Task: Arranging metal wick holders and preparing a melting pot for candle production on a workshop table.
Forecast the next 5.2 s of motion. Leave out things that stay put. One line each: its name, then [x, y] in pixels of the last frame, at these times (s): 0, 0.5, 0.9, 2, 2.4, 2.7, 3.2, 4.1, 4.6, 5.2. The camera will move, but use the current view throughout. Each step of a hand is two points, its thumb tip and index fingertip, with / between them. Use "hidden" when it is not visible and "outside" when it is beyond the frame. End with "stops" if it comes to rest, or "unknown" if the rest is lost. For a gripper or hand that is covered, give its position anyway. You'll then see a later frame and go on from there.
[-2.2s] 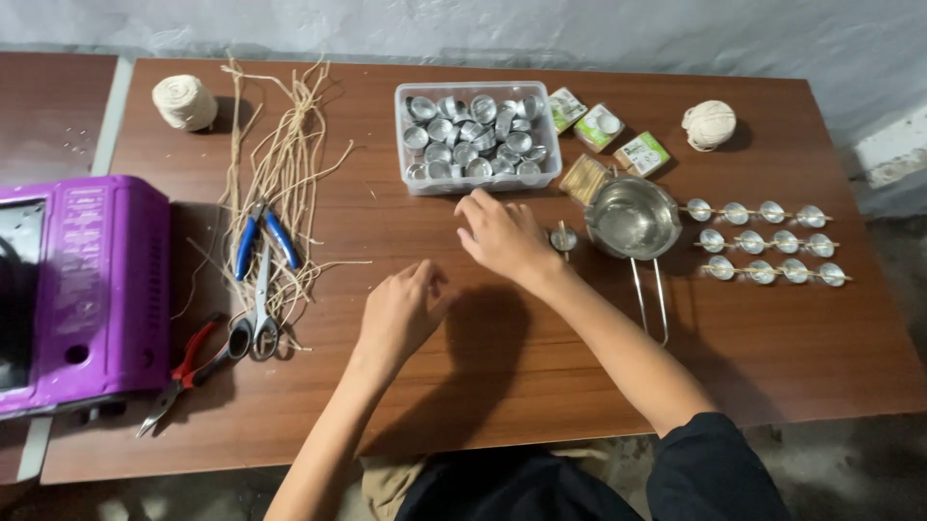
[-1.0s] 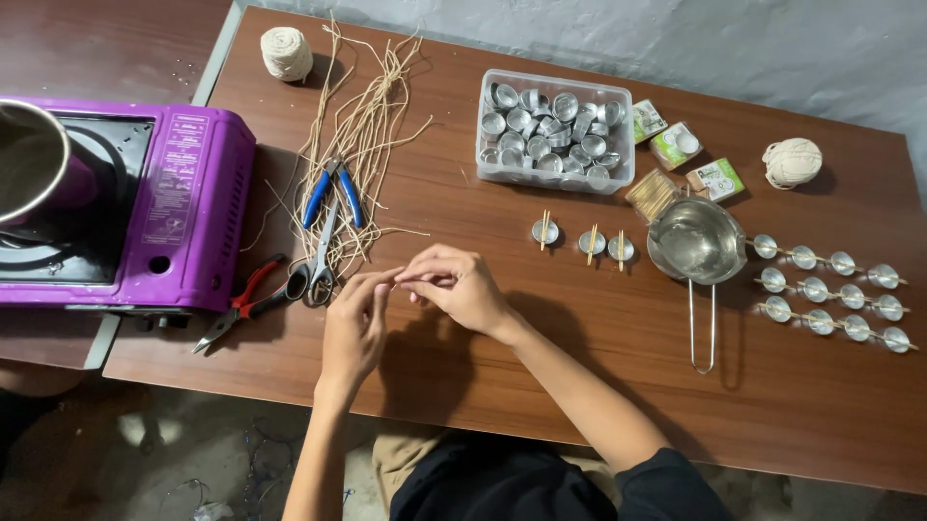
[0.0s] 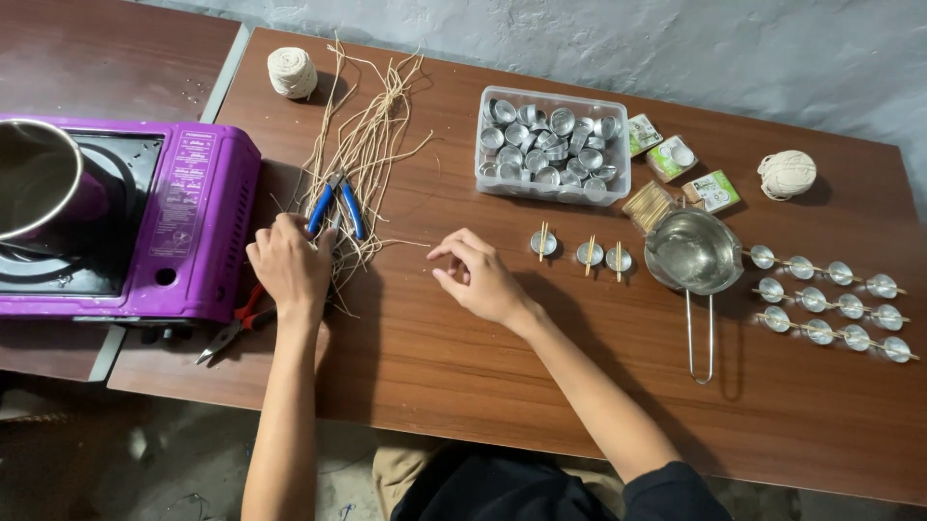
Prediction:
steel melting pot with wire handle: [692, 252] [692, 252] [692, 252] [692, 252] [692, 252] [696, 252] [700, 250] [702, 285] [695, 312] [683, 315]
metal tealight cup with wooden wick sticks: [543, 243] [543, 243] [543, 243] [543, 243] [543, 243] [545, 247] [548, 245] [558, 304] [587, 313] [595, 311]
left hand: [333, 238]/[303, 226] [339, 251]/[322, 253] [325, 288]/[326, 273] [535, 288]/[519, 226] [549, 273]/[530, 204] [547, 267]/[533, 209] [550, 264]/[537, 210] [560, 324]/[545, 262] [589, 332]/[575, 270] [594, 330]/[584, 270]
right hand: [438, 273]/[431, 259] [494, 309]/[489, 297] [521, 331]/[517, 321] [666, 380]/[665, 371] [717, 347]/[720, 336] [698, 320]/[673, 312] [685, 307]/[682, 314] [689, 353]/[689, 351] [679, 383]/[680, 381] [666, 388]/[667, 386]

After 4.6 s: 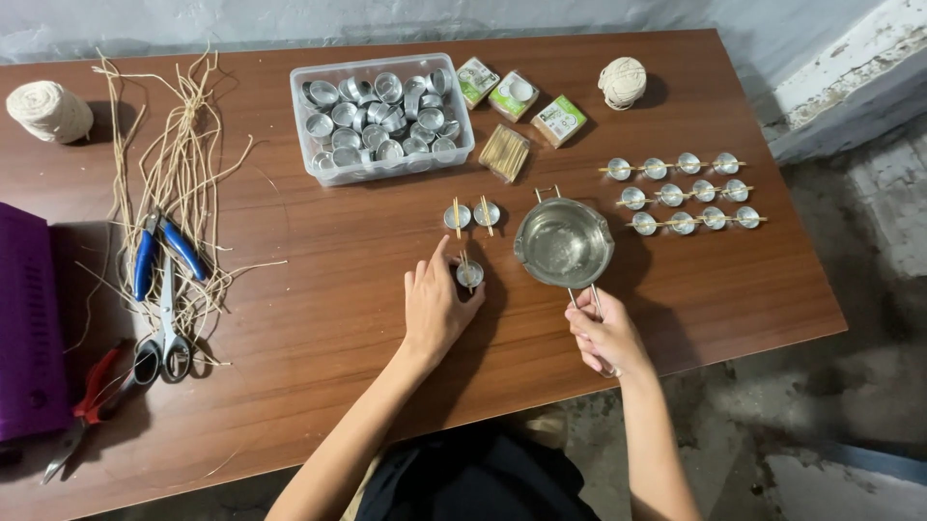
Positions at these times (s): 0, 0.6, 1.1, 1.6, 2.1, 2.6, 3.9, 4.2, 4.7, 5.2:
steel melting pot with wire handle: [563, 242] [553, 248] [551, 247] [546, 244] [542, 241] [541, 241] [543, 241] [544, 242] [545, 240] [550, 235]
right hand: [568, 313]/[569, 310] [557, 322]/[558, 319] [553, 322]/[558, 318] [551, 318]/[554, 313] [548, 316]/[553, 310] [546, 316]/[553, 311] [548, 317]/[552, 311] [547, 316]/[552, 311] [550, 314]/[554, 310] [554, 304]/[555, 304]

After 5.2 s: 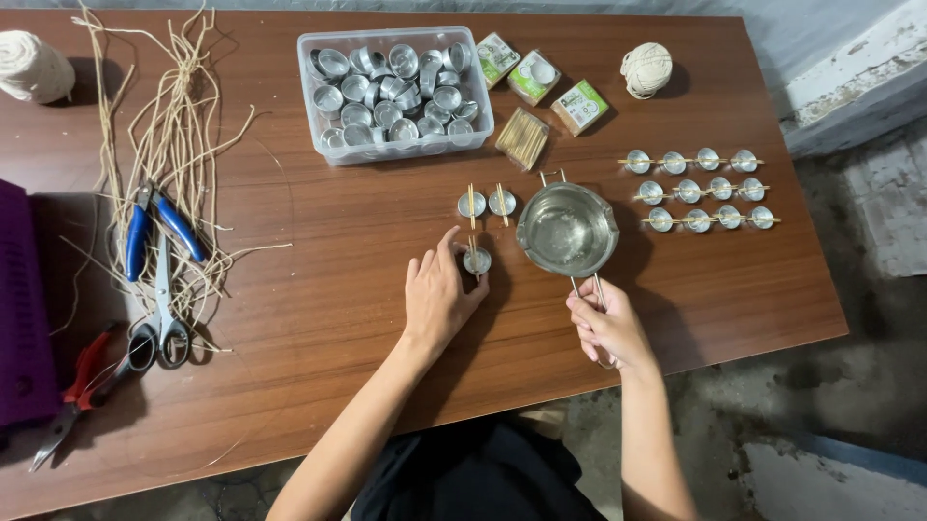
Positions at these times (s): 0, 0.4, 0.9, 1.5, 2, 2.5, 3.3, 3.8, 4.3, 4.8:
steel melting pot with wire handle: [566, 229] [569, 221] [571, 212] stops
metal tealight cup with wooden wick sticks: [477, 260] [444, 256] [420, 226] [421, 212] stops
left hand: [480, 278]/[456, 228] [451, 275]/[418, 223] [425, 245]/[391, 191] [427, 231]/[394, 179] [431, 231]/[397, 181] [433, 230]/[399, 180] [435, 239]/[397, 181] [433, 243]/[396, 181] [420, 264]/[391, 193] [421, 261]/[393, 196]
right hand: [570, 300]/[570, 300] [569, 290]/[569, 289] [570, 282]/[570, 279] [569, 278]/[570, 271] [579, 279]/[579, 269] [505, 268]/[508, 223] [427, 243]/[422, 198] [429, 239]/[420, 193] [431, 242]/[417, 187] [518, 218]/[507, 173]

